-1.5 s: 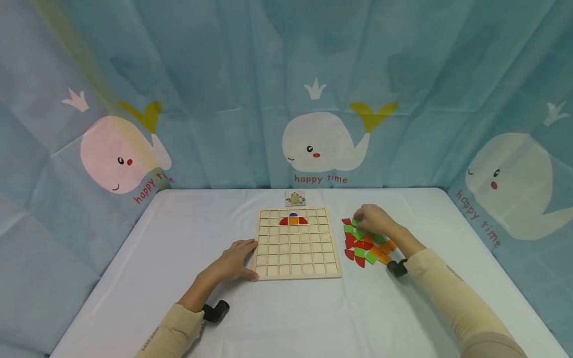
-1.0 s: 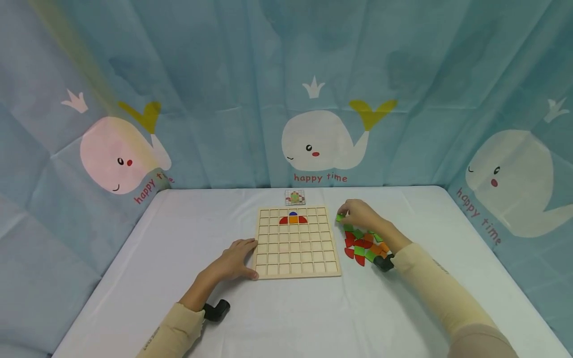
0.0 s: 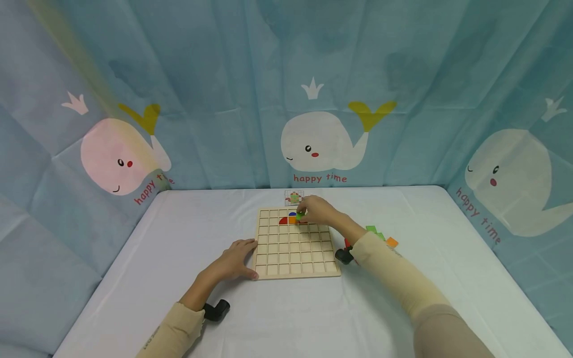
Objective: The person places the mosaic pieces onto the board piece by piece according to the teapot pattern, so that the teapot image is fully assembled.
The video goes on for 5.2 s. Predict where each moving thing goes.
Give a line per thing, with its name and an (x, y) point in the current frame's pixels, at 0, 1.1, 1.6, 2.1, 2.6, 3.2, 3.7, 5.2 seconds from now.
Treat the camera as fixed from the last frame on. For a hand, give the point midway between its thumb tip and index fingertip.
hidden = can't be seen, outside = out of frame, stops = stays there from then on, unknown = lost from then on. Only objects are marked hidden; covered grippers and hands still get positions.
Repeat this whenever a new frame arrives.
green square tile: (300, 217) (283, 227) stops
right hand: (293, 219) (275, 230) (276, 232) (276, 232) (294, 224) (328, 226) (340, 229) (343, 228)

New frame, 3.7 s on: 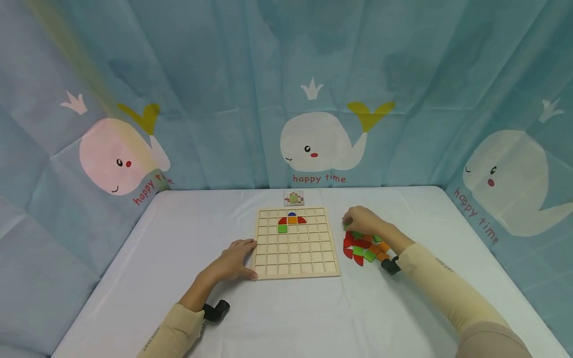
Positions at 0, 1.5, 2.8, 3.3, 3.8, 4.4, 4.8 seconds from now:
green square tile: (346, 228) (348, 225) (335, 219) (322, 220) (309, 219) (297, 224) (293, 227)
right hand: (339, 229) (342, 228) (329, 222) (316, 221) (304, 221) (292, 226) (287, 230)

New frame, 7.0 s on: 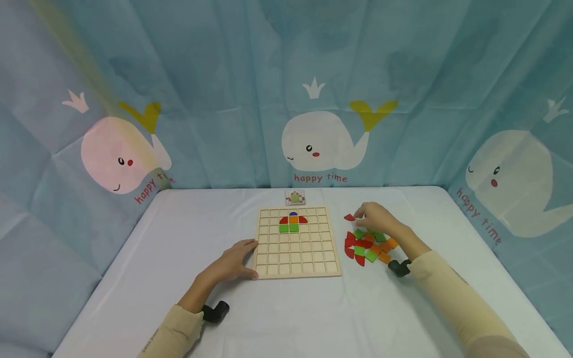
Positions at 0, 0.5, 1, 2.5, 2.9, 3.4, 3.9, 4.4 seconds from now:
green square tile: hidden (371, 229) (372, 229) (371, 226) (367, 224) (357, 224) (342, 221) (325, 222)
right hand: (350, 222) (366, 230) (366, 229) (366, 228) (362, 227) (351, 224) (337, 222) (319, 224)

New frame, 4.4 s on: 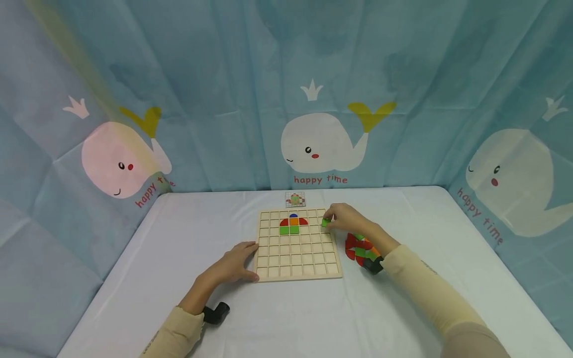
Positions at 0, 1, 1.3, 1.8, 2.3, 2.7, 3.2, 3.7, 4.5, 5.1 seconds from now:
green square tile: (325, 224) (303, 229) stops
orange square tile: hidden hidden hidden hidden hidden hidden (369, 238) (368, 235) (368, 234) (353, 229)
right hand: (320, 225) (297, 231) (297, 232) (309, 225) (339, 226) (354, 233) (363, 237) (363, 236) (363, 238) (347, 230)

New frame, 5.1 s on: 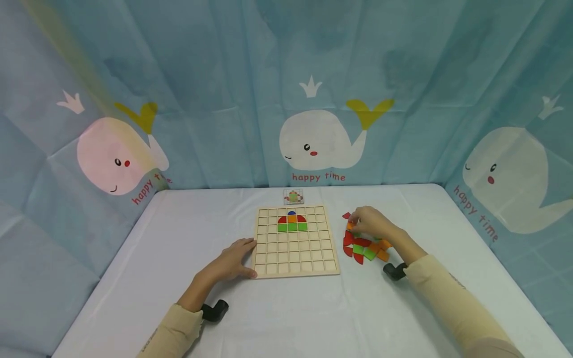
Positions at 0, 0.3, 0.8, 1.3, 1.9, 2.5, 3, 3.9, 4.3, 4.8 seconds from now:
orange square tile: (351, 227) (331, 225) (307, 230) (289, 233) (281, 236) stops
right hand: (345, 228) (325, 226) (299, 233) (281, 235) (276, 240) (276, 241) (288, 234) (349, 233) (354, 235) (355, 234)

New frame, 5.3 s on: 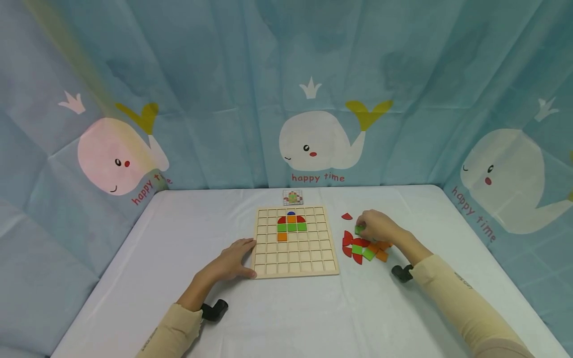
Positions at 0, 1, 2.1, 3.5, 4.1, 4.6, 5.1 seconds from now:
green square tile: (359, 230) (315, 229) (291, 235) stops
right hand: (353, 233) (310, 231) (285, 238) (346, 232) (380, 241) (386, 246) (388, 247)

